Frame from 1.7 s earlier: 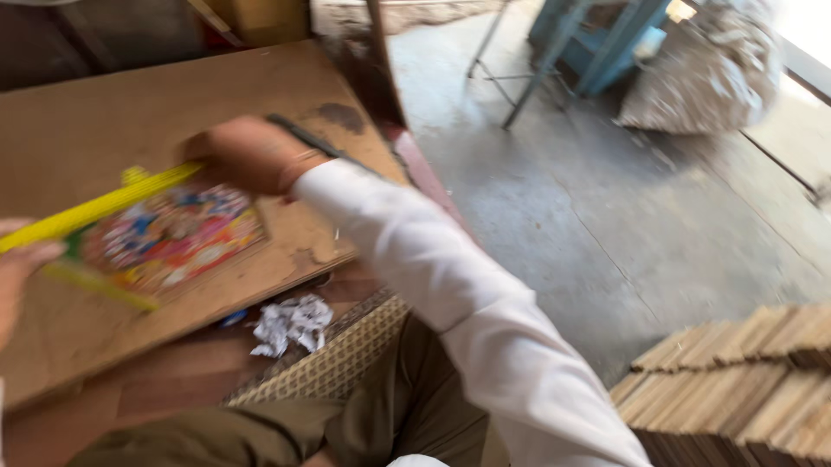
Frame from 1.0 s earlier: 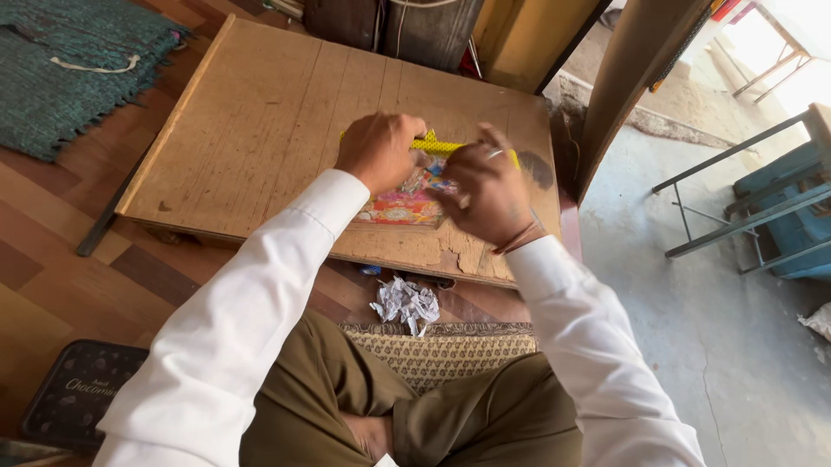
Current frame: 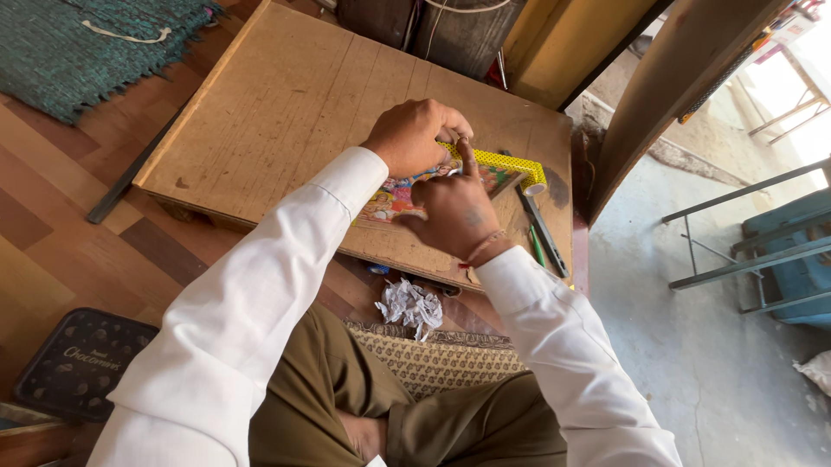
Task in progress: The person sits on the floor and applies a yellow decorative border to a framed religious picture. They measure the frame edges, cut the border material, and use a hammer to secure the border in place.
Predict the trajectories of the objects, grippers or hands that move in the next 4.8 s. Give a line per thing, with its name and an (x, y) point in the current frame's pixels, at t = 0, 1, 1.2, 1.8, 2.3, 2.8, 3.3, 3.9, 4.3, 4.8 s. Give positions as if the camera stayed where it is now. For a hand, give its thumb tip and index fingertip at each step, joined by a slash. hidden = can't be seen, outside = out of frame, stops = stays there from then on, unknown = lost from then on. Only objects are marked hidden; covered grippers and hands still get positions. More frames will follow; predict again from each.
framed religious picture: (422, 188) (435, 192) (436, 191) (442, 197) (438, 223) (421, 229) stops
roll of yellow dotted border tape: (532, 179) hidden hidden hidden (525, 270) (463, 307) (465, 307) (361, 279) (320, 248) (322, 253)
left hand: (442, 155)/(462, 136) (463, 143)/(446, 136) (452, 113)/(450, 116) (446, 152)/(443, 155) (370, 281)/(371, 278) (348, 230)/(347, 217) (457, 331)/(468, 311) (374, 290)/(363, 283) (336, 257)/(319, 247) (337, 250)/(335, 241)
right hand: (405, 218)/(426, 205) (464, 178)/(467, 151) (465, 179)/(464, 152) (510, 181)/(512, 164) (522, 236)/(516, 240) (474, 276)/(465, 280) (487, 281)/(474, 280) (480, 282)/(472, 284) (482, 284)/(472, 285) (474, 300)/(480, 290)

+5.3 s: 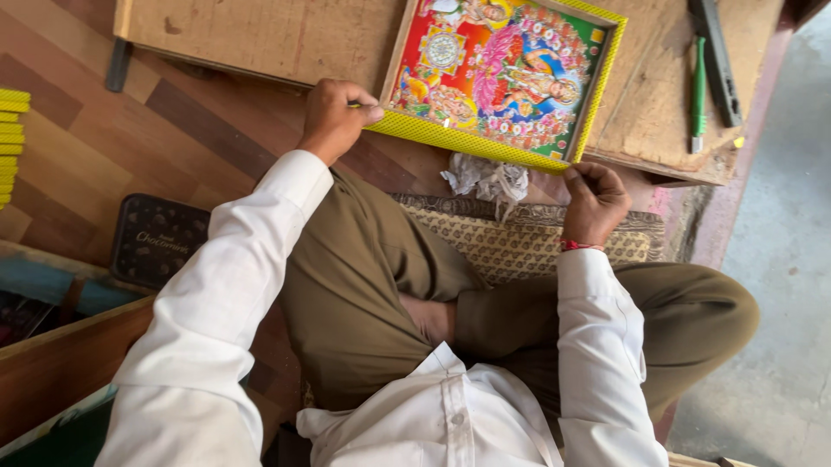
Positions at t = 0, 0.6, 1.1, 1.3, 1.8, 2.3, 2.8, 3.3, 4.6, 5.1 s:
framed religious picture: (500, 75) (500, 75) (496, 77) (492, 77) (482, 71) (491, 91) (557, 38) (480, 89) (502, 58) (485, 43)
roll of yellow dotted border tape: (364, 119) (365, 121) (364, 121) (362, 126) (349, 131) (356, 162) (544, 259) hidden (697, 61) (708, 66)
left hand: (379, 111)/(373, 105) (380, 110)/(372, 108) (379, 112)/(371, 108) (377, 116)/(371, 112) (367, 115)/(366, 114) (376, 140)/(376, 139) (433, 129)/(387, 75) (498, 74)/(503, 12) outside outside
right hand: (571, 170)/(577, 168) (571, 168)/(577, 166) (572, 169)/(582, 162) (577, 160)/(586, 159) (380, 108)/(399, 113) (458, 131)/(467, 126) (569, 151)/(578, 128) (550, 85)/(528, 47) (581, 50)/(593, 16) (556, 45)/outside

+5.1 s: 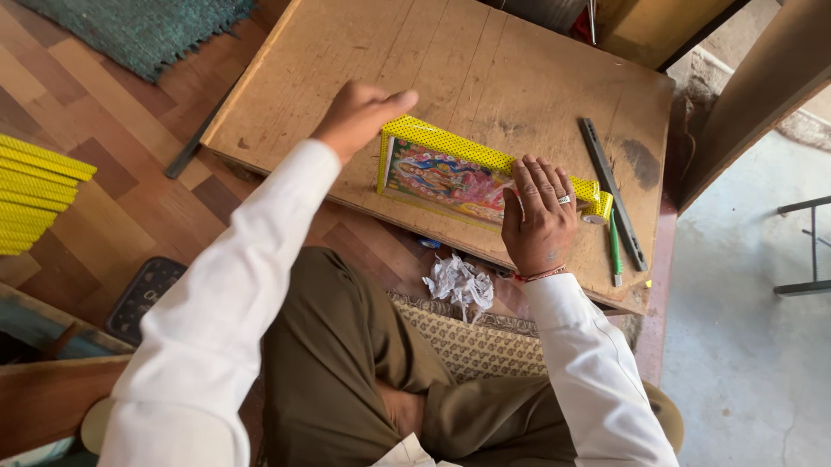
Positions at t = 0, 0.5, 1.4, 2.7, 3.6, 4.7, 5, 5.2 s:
framed religious picture: (467, 178) (456, 176) (464, 181) (449, 179) (460, 182) (474, 176) (470, 180) (479, 185)
left hand: (421, 102)/(403, 117) (401, 112)/(390, 117) (406, 113)/(398, 120) (406, 116)/(390, 126) (434, 164)/(440, 122) (597, 194)/(598, 190) (555, 191)/(552, 187) (500, 164)/(498, 166)
right hand: (511, 185)/(518, 160) (509, 177)/(514, 156) (504, 176)/(520, 164) (454, 123)/(458, 125) (459, 195)/(492, 135) (622, 187)/(608, 188) (622, 190)/(631, 188) (600, 184)/(610, 173)

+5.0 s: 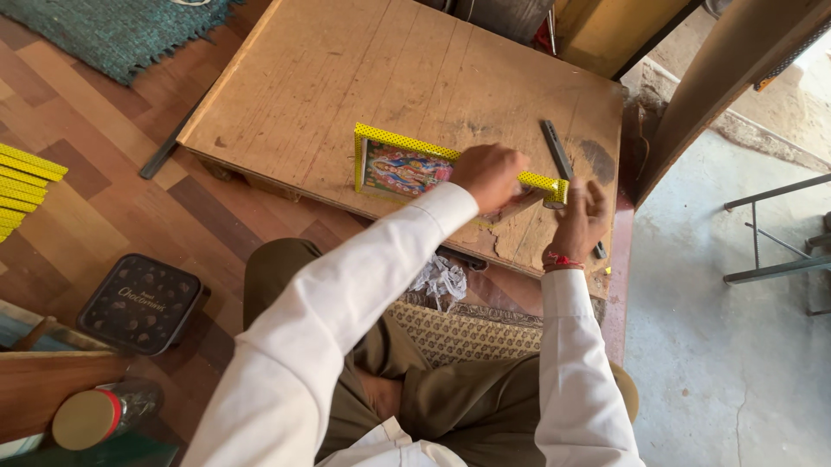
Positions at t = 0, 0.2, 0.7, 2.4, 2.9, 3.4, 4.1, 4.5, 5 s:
framed religious picture: (439, 173) (447, 177) (443, 176) hidden hidden hidden (438, 150) stops
roll of yellow dotted border tape: (557, 195) (560, 182) (543, 172) hidden hidden hidden (533, 141) (523, 143) (519, 143)
wooden-handled hammer: hidden hidden hidden hidden hidden hidden (514, 117) (460, 153) (458, 153)
left hand: (515, 181)/(512, 177) (465, 156)/(463, 158) (408, 140)/(425, 131) unknown
right hand: (574, 179)/(583, 178) (554, 173)/(564, 164) (547, 169)/(551, 163) (455, 153)/(462, 144) (65, 273)/(52, 252) (20, 280)/(46, 278) (486, 212)/(483, 198) (468, 224)/(474, 207) (470, 223)/(480, 199)

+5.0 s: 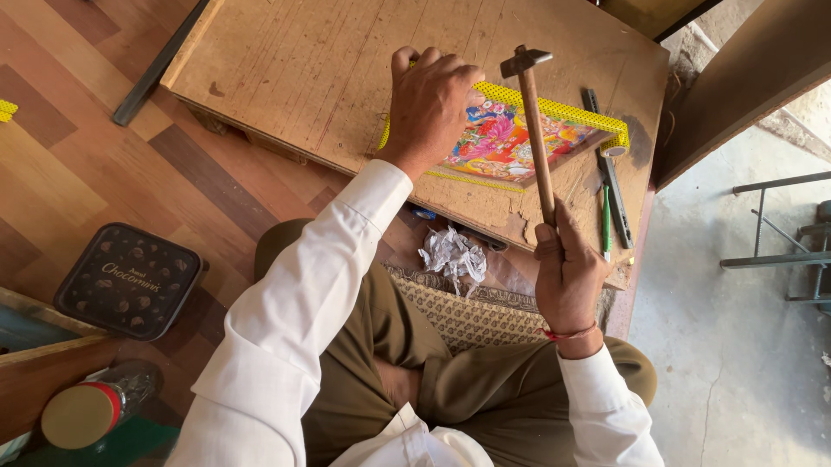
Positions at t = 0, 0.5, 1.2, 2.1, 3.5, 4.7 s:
framed religious picture: (504, 140) (504, 140) (505, 138) (505, 154) (479, 173) (478, 174)
roll of yellow dotted border tape: (615, 143) (616, 143) (616, 140) (625, 163) (489, 274) (378, 226)
wooden-handled hammer: (536, 145) (536, 144) (528, 154) (428, 318) stops
left hand: (479, 89)/(478, 81) (477, 92)/(478, 83) (475, 91)/(477, 80) (476, 125)/(472, 104) (478, 295)/(483, 290) (394, 236)/(377, 224)
right hand: (540, 228)/(552, 200) (537, 227)/(549, 202) (533, 228)/(544, 204) (549, 222)/(573, 196) (507, 246)/(494, 246) (507, 242)/(498, 244)

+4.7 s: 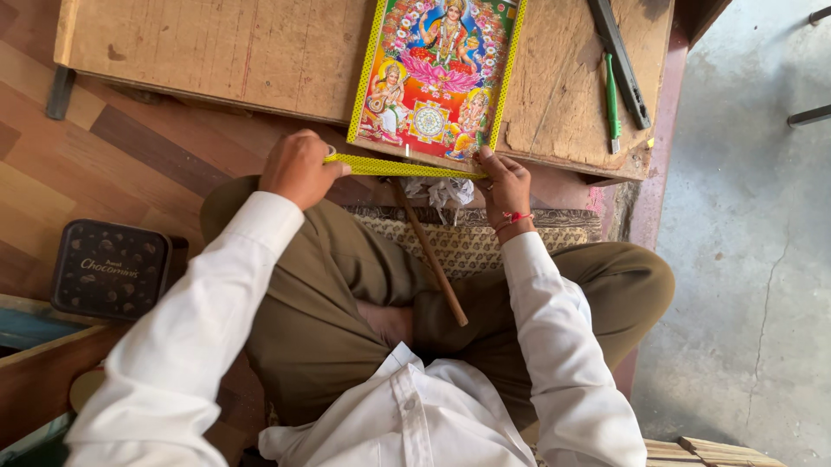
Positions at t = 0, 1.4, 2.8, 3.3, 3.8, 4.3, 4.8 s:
framed religious picture: (438, 71) (439, 83) (425, 64) (433, 53) stops
roll of yellow dotted border tape: (330, 161) (331, 148) (353, 166) (373, 163) (378, 161) (387, 161) (362, 142)
left hand: (351, 168)/(329, 159) (351, 144)/(344, 139) (365, 148)/(366, 155) (385, 146)/(383, 149) (386, 145)/(389, 148) (387, 147)/(391, 149) (357, 118)/(360, 119)
right hand: (487, 147)/(479, 152) (486, 173)/(490, 170) (385, 143)/(468, 136) (539, 105)/(573, 105) (424, 181)/(444, 129) (401, 192)/(411, 139) (469, 146)/(497, 104)

